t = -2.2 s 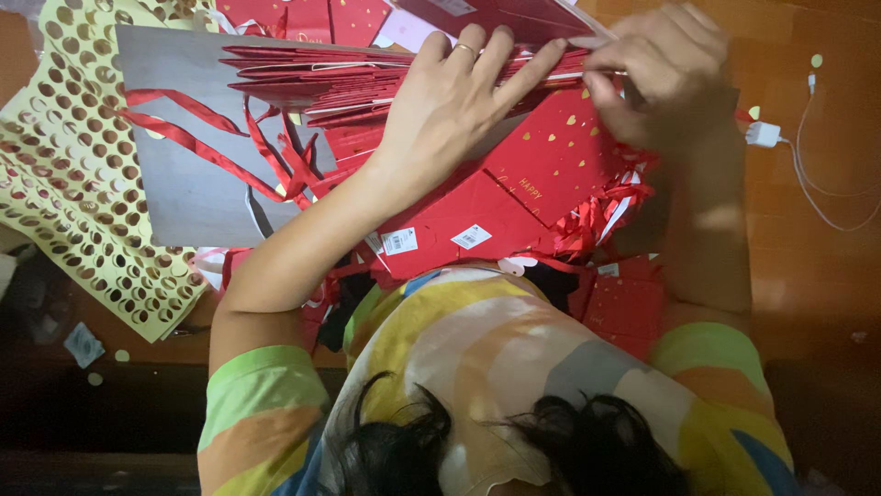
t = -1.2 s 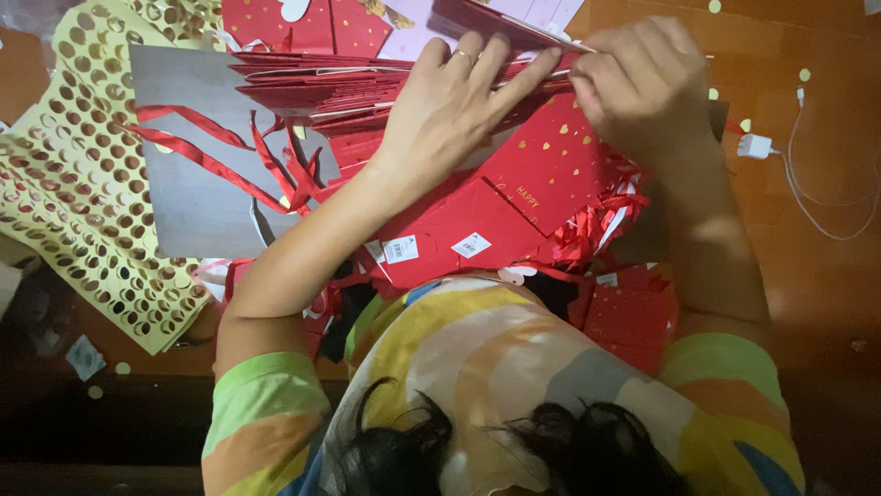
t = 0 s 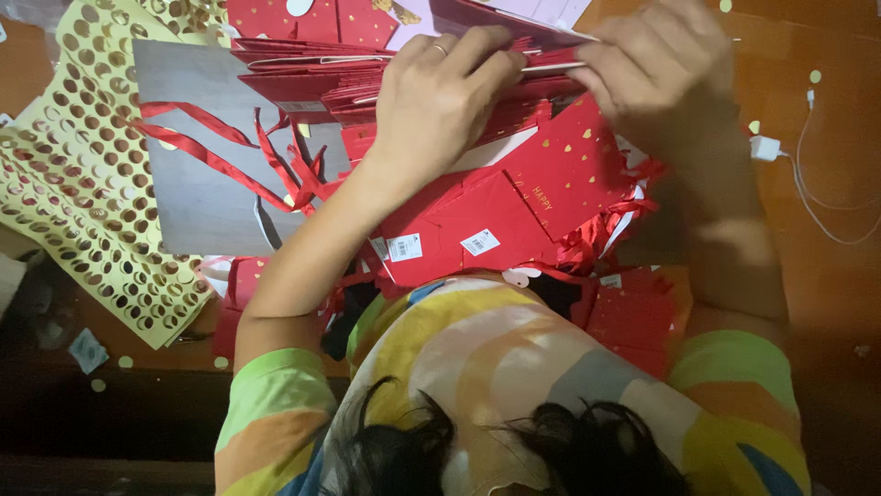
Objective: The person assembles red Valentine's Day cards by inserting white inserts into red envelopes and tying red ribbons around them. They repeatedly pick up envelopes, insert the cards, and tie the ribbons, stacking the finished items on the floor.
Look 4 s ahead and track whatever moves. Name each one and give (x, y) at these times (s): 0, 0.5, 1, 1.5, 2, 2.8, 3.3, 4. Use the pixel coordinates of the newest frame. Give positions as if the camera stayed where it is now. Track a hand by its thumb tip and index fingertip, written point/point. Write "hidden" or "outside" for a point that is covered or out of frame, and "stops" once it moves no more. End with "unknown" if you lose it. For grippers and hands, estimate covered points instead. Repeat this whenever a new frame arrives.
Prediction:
large stack of folded red gift bags: (413, 80) (414, 75) (419, 72) (423, 68) (417, 65) (416, 64) (415, 65) (399, 63)
white and red printed gift bag: (537, 34) (630, 28) (641, 41) (803, 7) (519, 4) (353, 8) (337, 8) (314, 8)
left hand: (503, 77)/(510, 63) (479, 64)/(476, 44) (487, 65)/(482, 40) (500, 82)/(498, 12) (479, 88)/(504, 24) (501, 100)/(513, 35) (512, 110)/(515, 44) (520, 122)/(505, 63)
right hand: (598, 75)/(603, 62) (812, 37)/(815, 17) (779, 58)/(770, 38) (703, 13)/outside (576, 2)/outside (415, 19)/(431, 29) unknown

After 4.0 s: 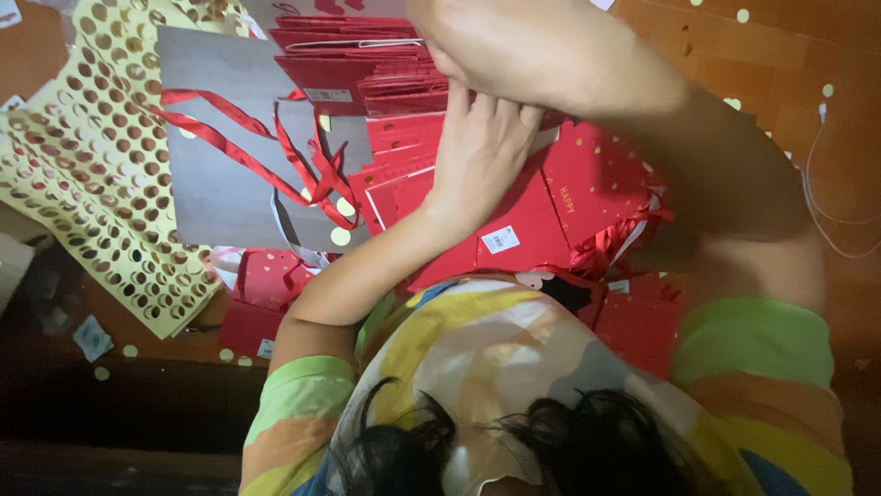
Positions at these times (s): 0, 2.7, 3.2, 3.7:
bunch of white and red truck-print gift bags: hidden (559, 234) (567, 221) (491, 218)
left hand: (543, 130)/(533, 71) (470, 90)/(468, 29) (468, 81)/(465, 26) unknown
right hand: (437, 37)/(441, 25) (597, 228)/(621, 226) (568, 217)/(574, 187) (504, 124)/(505, 115)

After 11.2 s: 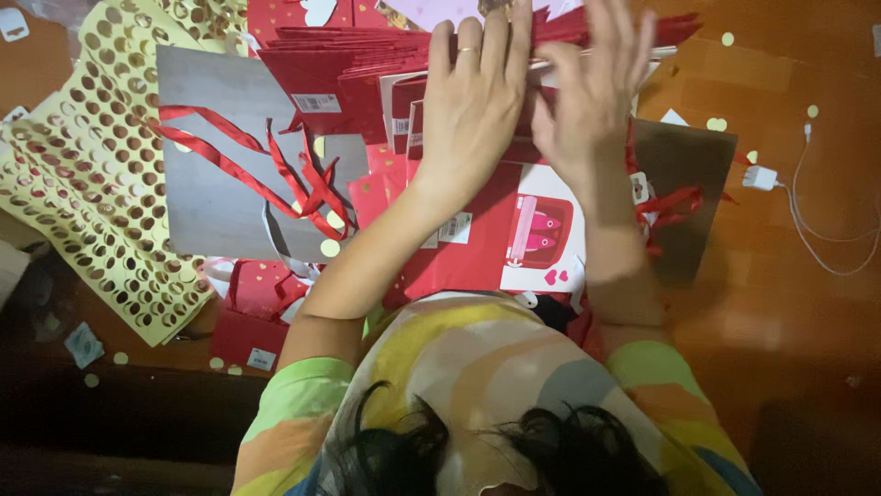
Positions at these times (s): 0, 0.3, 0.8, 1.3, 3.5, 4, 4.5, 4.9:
large stack of folded red gift bags: (461, 66) (468, 84) (442, 88) (435, 91) hidden hidden hidden (460, 59)
stack of red gift bags with gold hearts: (489, 214) (489, 214) (489, 214) (489, 214) (493, 219) (494, 222) (497, 225) (501, 231)
bunch of white and red truck-print gift bags: (509, 227) (509, 227) (509, 227) (504, 232) hidden hidden hidden (512, 100)
left hand: (513, 67)/outside (514, 82)/(516, 8) (495, 89)/(510, 15) (500, 88)/(511, 30) unknown
right hand: (545, 101)/(556, 68) (681, 82)/(725, 58) (617, 84)/(618, 35) (515, 203)/(534, 164) (500, 190)/(504, 165) (474, 212)/(458, 129) (471, 215)/(458, 151) (478, 226)/(466, 174)

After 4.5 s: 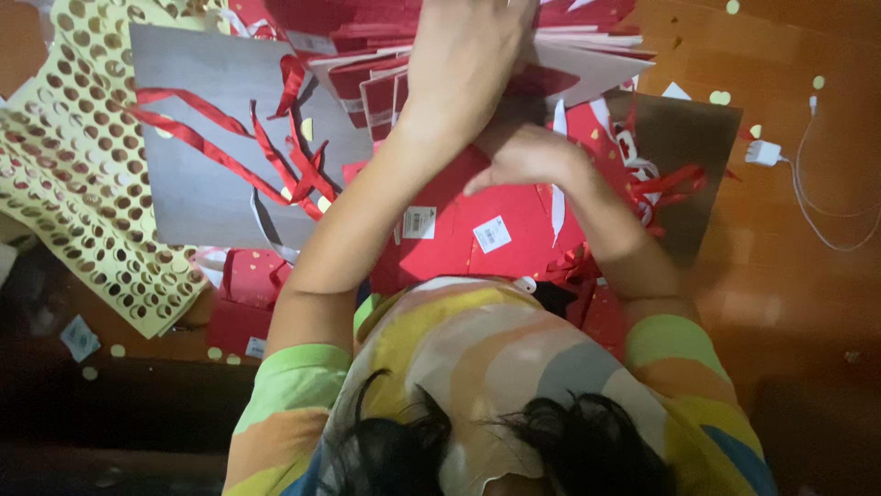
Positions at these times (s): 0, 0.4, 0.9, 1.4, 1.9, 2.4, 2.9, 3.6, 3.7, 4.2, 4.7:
large stack of folded red gift bags: hidden (458, 27) (454, 56) (462, 71) (460, 74) (456, 74) (457, 94) (448, 85) (448, 84) (449, 72) (455, 77)
stack of red gift bags with gold hearts: (498, 207) (502, 213) (567, 228) outside outside outside (441, 44) (437, 33) (436, 31) (444, 34) hidden
bunch of white and red truck-print gift bags: hidden (515, 68) (499, 99) (502, 109) (501, 113) (506, 126) (516, 128) (505, 125) (507, 126) (493, 100) hidden
right hand: (471, 196)/(456, 129) (478, 208)/(465, 153) (554, 256)/(566, 229) (706, 99)/(797, 54) (444, 16)/outside (468, 27)/(484, 16) outside/(505, 12) (684, 72)/(651, 9) (690, 83)/(624, 2) (569, 113)/(628, 44) (566, 106)/outside

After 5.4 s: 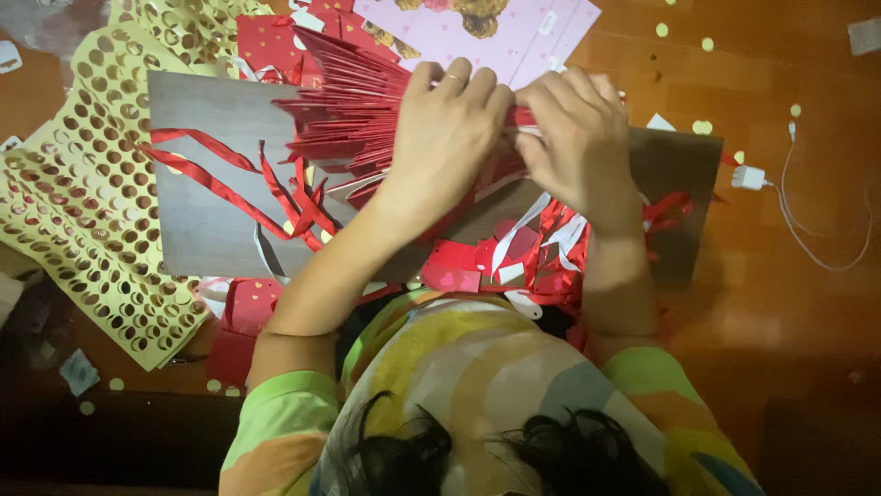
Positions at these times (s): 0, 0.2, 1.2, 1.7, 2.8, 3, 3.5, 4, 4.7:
large stack of folded red gift bags: (447, 127) (449, 130) (446, 128) (465, 127) (473, 119) (464, 128) (457, 133) (452, 140) (451, 121)
left hand: (500, 126)/(490, 103) (497, 118)/(443, 39) (267, 67)/(292, 6) (249, 68)/outside (489, 131)/(482, 7) (487, 161)/(472, 59) (495, 168)/(483, 54) (493, 163)/(489, 69) (507, 111)/(502, 102)
right hand: (521, 140)/(521, 103) (514, 149)/(528, 96) (493, 152)/(513, 60) (490, 151)/(508, 55) (496, 148)/(508, 49) (554, 129)/(600, 57) (668, 118)/(651, 59) (565, 129)/(601, 51) (531, 139)/(545, 113)

